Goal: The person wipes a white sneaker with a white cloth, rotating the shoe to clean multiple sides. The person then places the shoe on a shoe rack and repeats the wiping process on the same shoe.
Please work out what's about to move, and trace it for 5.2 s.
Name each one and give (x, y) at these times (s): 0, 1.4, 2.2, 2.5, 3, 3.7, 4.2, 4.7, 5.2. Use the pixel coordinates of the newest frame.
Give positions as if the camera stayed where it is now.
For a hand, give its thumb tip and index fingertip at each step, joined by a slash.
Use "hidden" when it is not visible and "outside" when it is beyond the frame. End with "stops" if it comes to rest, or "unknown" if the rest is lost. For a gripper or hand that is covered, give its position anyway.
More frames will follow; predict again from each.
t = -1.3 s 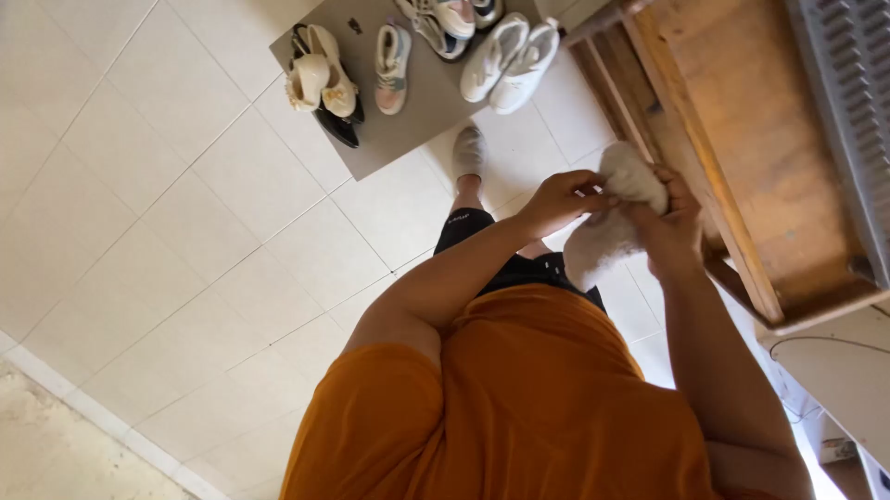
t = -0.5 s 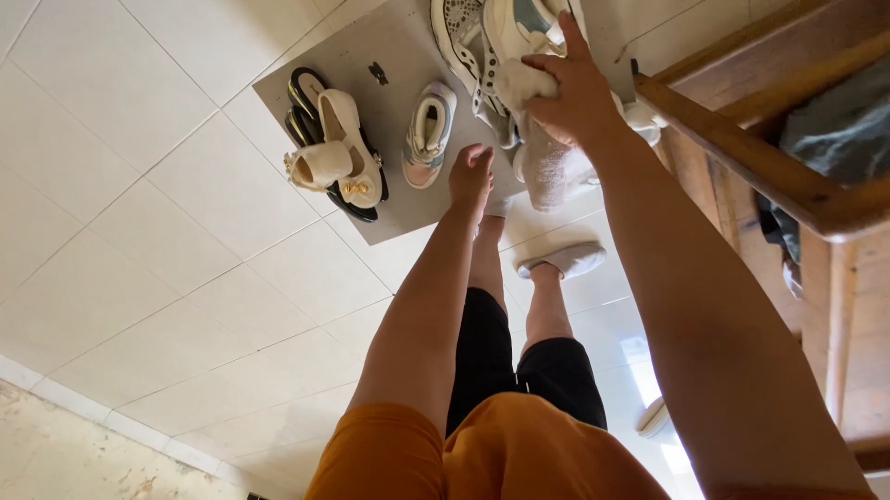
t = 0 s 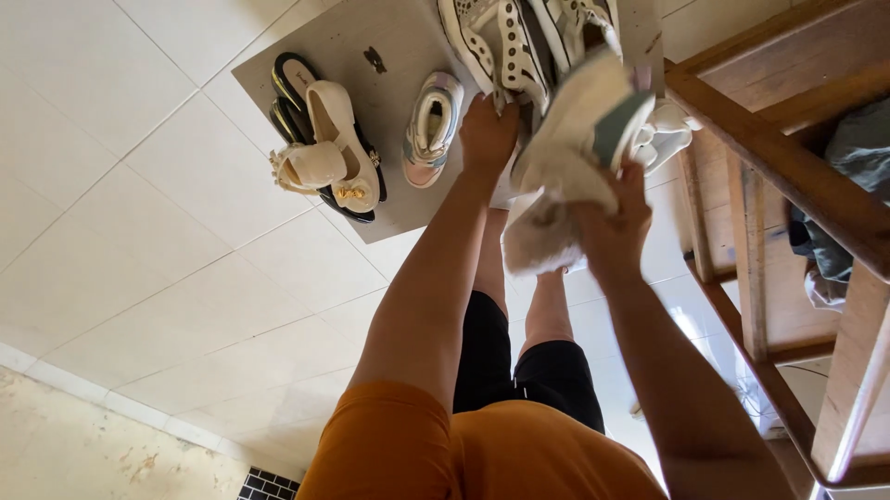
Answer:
white cloth: (545, 225) (519, 319) (549, 264) (579, 175) (575, 146) (478, 158) (522, 202) (544, 216) (547, 238)
white sneaker with black sole: (498, 49) (545, 257) (567, 301) (572, 358) (543, 336) (473, 354) (434, 241) (442, 246) (474, 254)
small white, pink and blue sneaker: (587, 122) (367, 365) stops
left hand: (509, 107)/(506, 116) (488, 253)/(480, 229) (503, 245)/(496, 244) (506, 250)/(500, 241) (483, 243)/(480, 230) (453, 187)/(442, 156) (403, 170)/(405, 147) (416, 164)/(387, 139) (430, 179)/(403, 153)
right hand: (583, 208)/(583, 178) (521, 311)/(499, 296) (533, 297)/(509, 287) (601, 199)/(591, 177) (577, 171)/(568, 149) (483, 208)/(463, 183) (510, 232)/(502, 211) (556, 235)/(531, 213) (557, 253)/(534, 239)

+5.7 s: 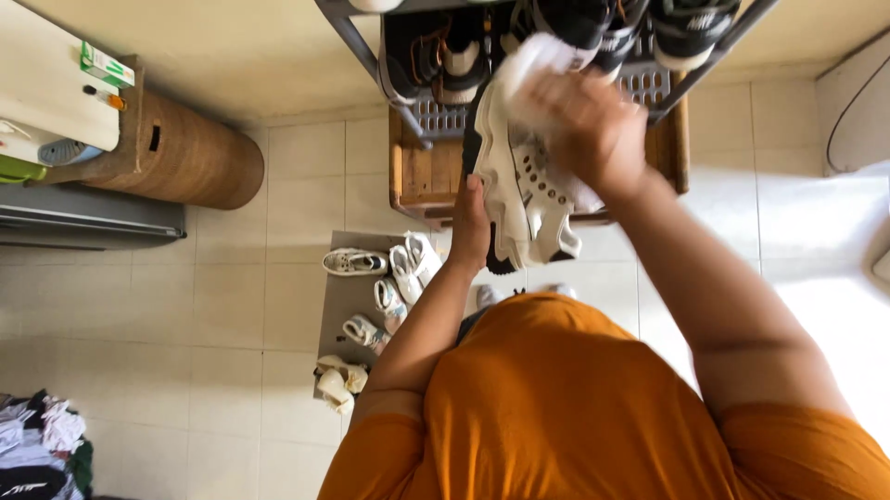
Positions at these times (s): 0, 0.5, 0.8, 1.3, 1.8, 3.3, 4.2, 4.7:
white cloth: (537, 76) (533, 80) (521, 83) (555, 157) (506, 138) (571, 242) (566, 196) (570, 149)
white sneaker with black sole: (515, 181) (511, 194) (517, 193) (507, 180) (521, 217) (506, 163) (497, 164) (498, 166)
left hand: (478, 166)/(480, 151) (457, 185)/(491, 179) (460, 182)/(488, 175) (463, 173)/(473, 170) (477, 179)/(496, 170) (482, 211)/(477, 191) (460, 192)/(455, 178) (470, 186)/(464, 169)
right hand: (552, 115)/(526, 95) (547, 102)/(524, 79) (547, 108)/(512, 95) (560, 176)/(539, 175) (513, 167)/(491, 176) (544, 198)/(549, 188) (506, 216)/(500, 210) (535, 167)/(517, 154)

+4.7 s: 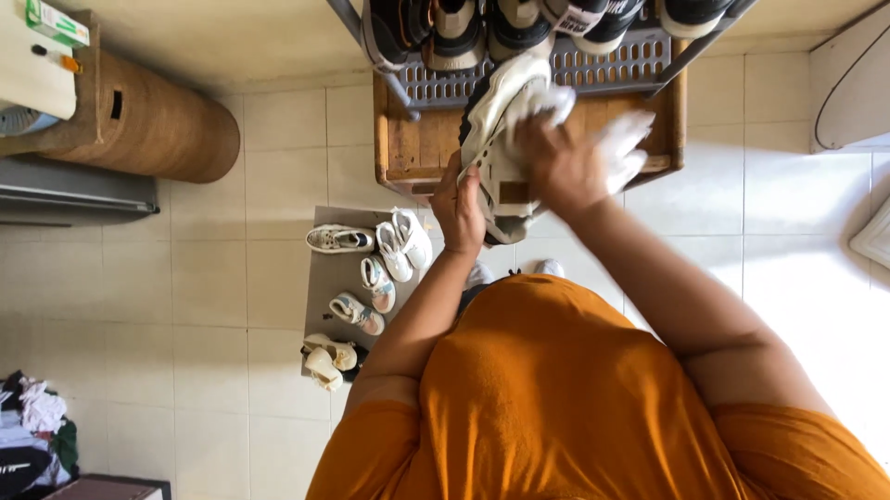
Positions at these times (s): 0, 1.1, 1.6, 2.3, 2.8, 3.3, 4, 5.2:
white cloth: (577, 128) (592, 134) (509, 50) (512, 134) (507, 135) (485, 91) (503, 151) (526, 98)
white sneaker with black sole: (501, 146) (505, 141) (502, 175) (464, 162) (454, 162) (474, 172) (464, 151) (524, 187)
left hand: (471, 167)/(465, 148) (439, 160)/(455, 160) (468, 131)/(491, 116) (432, 117)/(460, 93) (426, 121)/(447, 99) (422, 138)/(454, 106) (427, 123)/(442, 107) (518, 172)/(509, 145)
right hand: (539, 147)/(521, 133) (598, 124)/(607, 89) (524, 100)/(518, 59) (528, 166)/(508, 153) (524, 165)/(498, 151) (502, 140)/(488, 107) (517, 185)/(489, 177) (554, 123)/(530, 115)

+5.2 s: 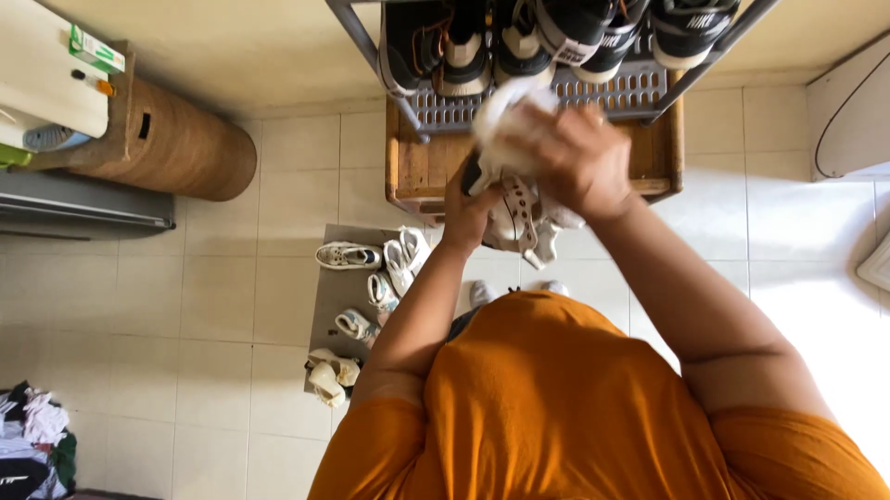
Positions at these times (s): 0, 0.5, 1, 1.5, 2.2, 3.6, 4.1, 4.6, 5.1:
white cloth: (512, 118) (561, 114) (542, 178) (514, 173) (501, 114) (517, 170) (529, 179) (519, 134) (554, 152)
white sneaker with black sole: (515, 201) (497, 191) (453, 181) (441, 176) (493, 171) (423, 147) (447, 149) (448, 150) (428, 148)
left hand: (508, 188)/(501, 162) (484, 190)/(471, 153) (427, 179)/(423, 122) (412, 169)/(409, 110) (432, 146)/(462, 119) (365, 110)/(346, 106) (381, 119)/(376, 115) (445, 150)/(455, 145) (441, 146)/(423, 155)
right hand: (538, 140)/(515, 133) (567, 119)/(547, 82) (561, 195)/(532, 185) (541, 196)/(508, 184) (526, 148)/(493, 137) (533, 185)/(506, 187) (539, 200)/(519, 207) (544, 177)/(513, 166) (566, 179)/(538, 165)

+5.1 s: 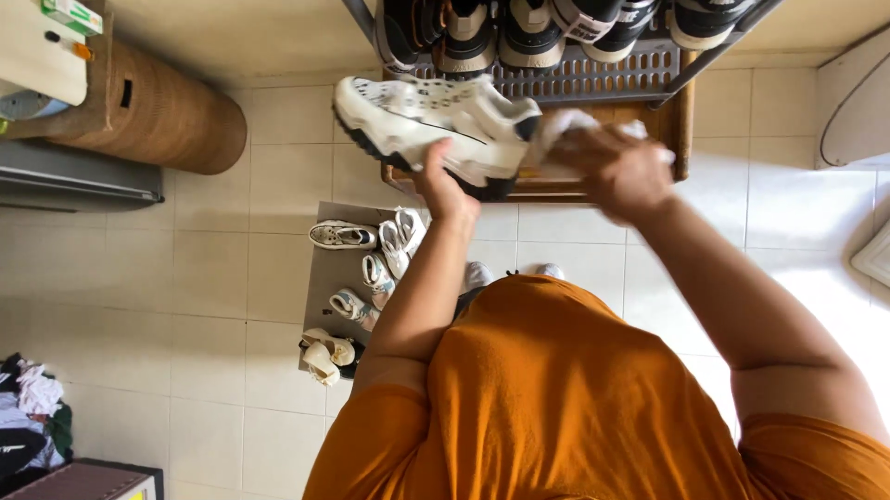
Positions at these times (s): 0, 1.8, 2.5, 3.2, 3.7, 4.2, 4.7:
white cloth: (567, 139) (480, 212) (522, 128) (555, 70) (582, 62) (505, 142) (524, 116)
white sneaker with black sole: (434, 132) (476, 147) (472, 177) (494, 160) (516, 161) (522, 149) (524, 153)
left hand: (447, 131)/(428, 140) (456, 157)/(492, 137) (464, 175)/(513, 158) (460, 191)/(506, 174) (509, 213)/(497, 152) (509, 209)/(499, 148) (520, 191)/(504, 139)
right hand: (579, 168)/(550, 153) (496, 239)/(480, 227) (524, 166)/(512, 145) (558, 99)/(549, 60) (605, 103)/(563, 78) (515, 150)/(489, 158) (501, 129)/(460, 129)

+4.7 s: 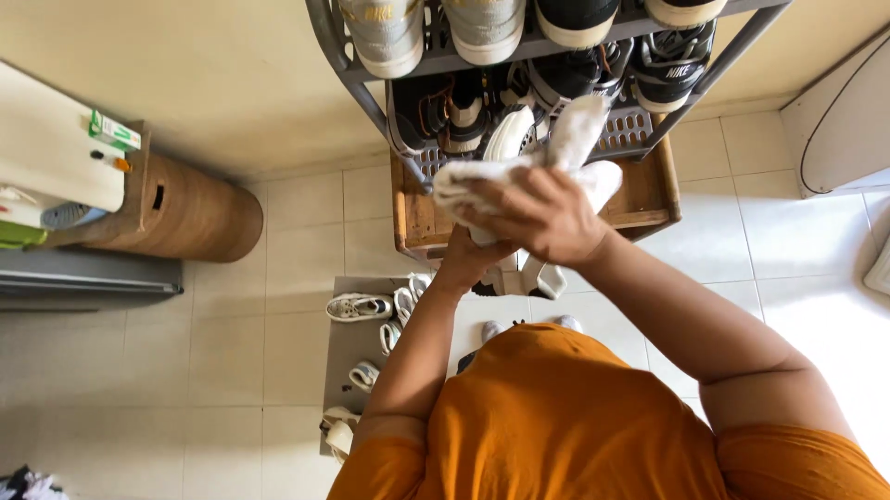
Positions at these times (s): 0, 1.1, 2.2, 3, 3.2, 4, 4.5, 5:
white cloth: (515, 178) (584, 146) (545, 182) (511, 186) (570, 200) (591, 197) (547, 101) (548, 81)
white sneaker with black sole: (517, 208) (539, 154) (479, 162) (462, 159) (468, 179) (465, 176) (516, 187) (533, 195)
left hand: (517, 241)/(498, 197) (516, 174)/(492, 146) (458, 171)/(427, 163) (448, 173)/(423, 171) (447, 177)/(421, 169) (438, 186)/(419, 166) (472, 203)/(473, 183) (482, 202)/(504, 218)
right hand: (495, 189)/(460, 192) (600, 153)/(577, 147) (560, 210)/(534, 212) (531, 210)/(507, 212) (575, 219)/(558, 222) (589, 218)/(563, 213) (553, 136)/(538, 124) (575, 93)/(530, 79)

